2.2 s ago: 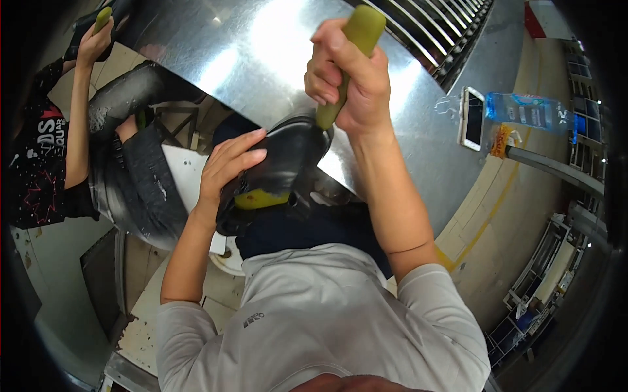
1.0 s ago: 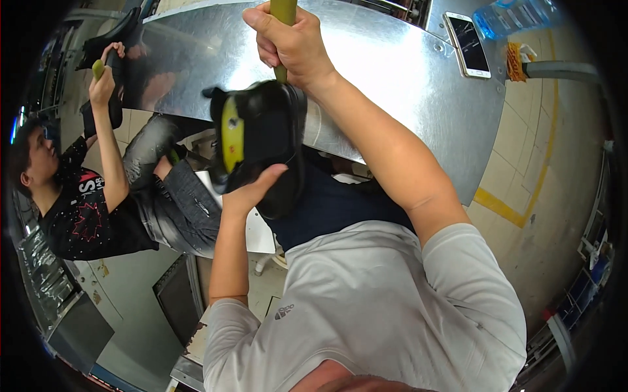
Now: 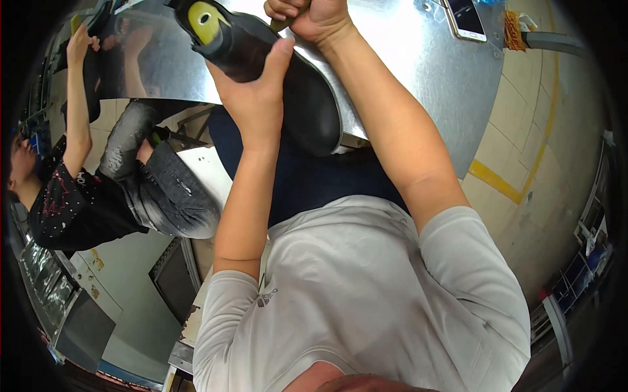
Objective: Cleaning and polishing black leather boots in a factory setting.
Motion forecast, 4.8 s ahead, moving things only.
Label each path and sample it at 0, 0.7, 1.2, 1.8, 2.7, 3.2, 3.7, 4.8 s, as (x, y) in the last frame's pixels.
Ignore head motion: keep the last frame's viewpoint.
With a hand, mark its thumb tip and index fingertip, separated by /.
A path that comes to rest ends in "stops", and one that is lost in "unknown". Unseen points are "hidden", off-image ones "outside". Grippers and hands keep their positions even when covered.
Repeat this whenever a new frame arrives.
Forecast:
black leather ankle boot: (275, 73) (276, 68) (286, 84) (281, 49) (266, 89) (279, 104) (264, 109) (252, 110)
olive-green plastic stick tool: (285, 14) (407, 83) (397, 81) (397, 71) (402, 18) outside outside (314, 66)
left hand: (290, 42)/(242, 29) (281, 26)/(209, 19) (276, 36)/(226, 31) (177, 35)/(209, 7) (230, 145)/(223, 91) (291, 162)/(254, 137) (243, 160)/(222, 132) (239, 149)/(236, 132)
right hand: outside (418, 48)/(389, 75) (392, 37)/(382, 47) (390, 37)/(377, 41) outside/(384, 2) outside outside (266, 48)/(274, 62)

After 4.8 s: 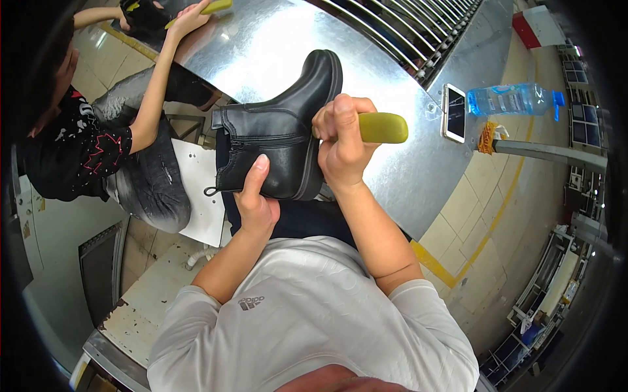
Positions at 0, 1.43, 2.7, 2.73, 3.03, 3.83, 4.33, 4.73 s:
black leather ankle boot: (283, 135) outside hidden hidden hidden hidden hidden hidden
olive-green plastic stick tool: (365, 127) (377, 72) (378, 78) (378, 77) (386, 81) (368, 85) (362, 94) (368, 98)
left hand: (257, 161)/(258, 146) outside (249, 134)/(227, 122) (244, 129)/(225, 123) (243, 149)/(230, 155) (302, 157)/(297, 153) (340, 91)/(350, 77) (347, 91)/(359, 65)
right hand: (343, 99)/(337, 110) (373, 53)/(368, 53) (375, 71)/(376, 61) (375, 72)/(376, 62) (380, 76)/(381, 67) (361, 85)/(369, 73) (346, 94)/(352, 77) (345, 93)/(353, 72)

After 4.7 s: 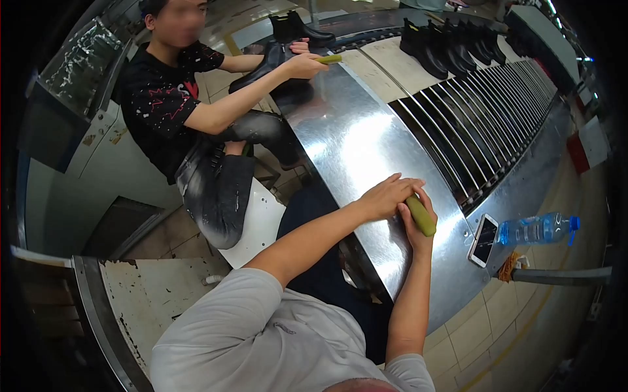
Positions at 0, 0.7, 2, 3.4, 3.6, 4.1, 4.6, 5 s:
olive-green plastic stick tool: (419, 213) (423, 205) (426, 205) (393, 211) (395, 219) (393, 192) (406, 193) (400, 186)
left hand: (405, 202)/(421, 183) (404, 200)/(414, 182) (406, 195)/(413, 187) (404, 197)/(404, 188) (407, 218)/(412, 203) (401, 183)/(398, 178) (407, 202)/(414, 188) (403, 185)/(405, 175)
right hand: (403, 203)/(415, 188) (405, 206)/(413, 192) (431, 200)/(428, 199) (402, 201)/(408, 189) (416, 199)/(417, 191) (395, 208)/(407, 189) (413, 203)/(425, 191) (410, 204)/(412, 196)

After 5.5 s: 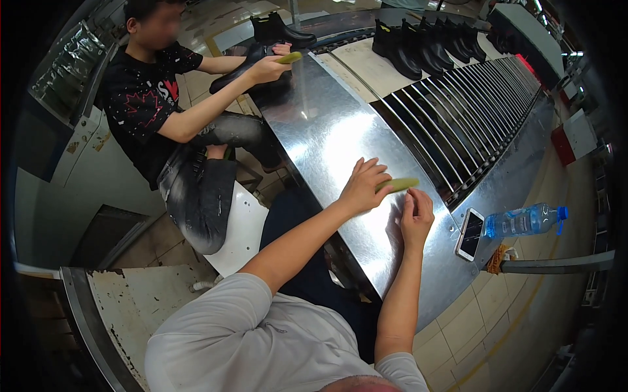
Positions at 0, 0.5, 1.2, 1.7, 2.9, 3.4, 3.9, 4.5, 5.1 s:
olive-green plastic stick tool: (392, 186) (386, 197) (395, 187) (393, 190) (384, 187) (397, 207) (398, 193) (392, 177) (380, 200)
left hand: (387, 189)/(389, 179) (392, 195)/(386, 183) (395, 194)/(395, 182) (395, 201)/(398, 188) (391, 188)/(391, 178) (394, 209)/(405, 199) (395, 199)/(404, 186) (396, 195)/(400, 178) (393, 206)/(399, 181)
right hand: (405, 199)/(408, 191) (399, 198)/(403, 188) (413, 195)/(416, 186) (402, 198)/(408, 186) (418, 196)/(419, 189) (405, 197)/(406, 184) (413, 195)/(414, 188) (416, 195)/(415, 187) (404, 193)/(406, 183)

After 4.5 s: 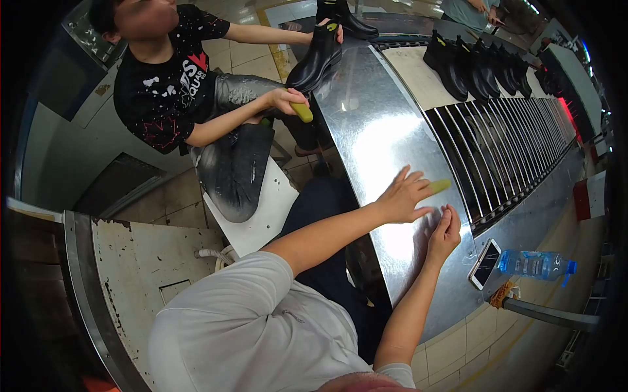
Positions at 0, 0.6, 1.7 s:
olive-green plastic stick tool: (428, 190) (412, 210) (418, 207)
left hand: (427, 209)/(435, 193) (422, 218)/(433, 196) (424, 225)/(435, 205)

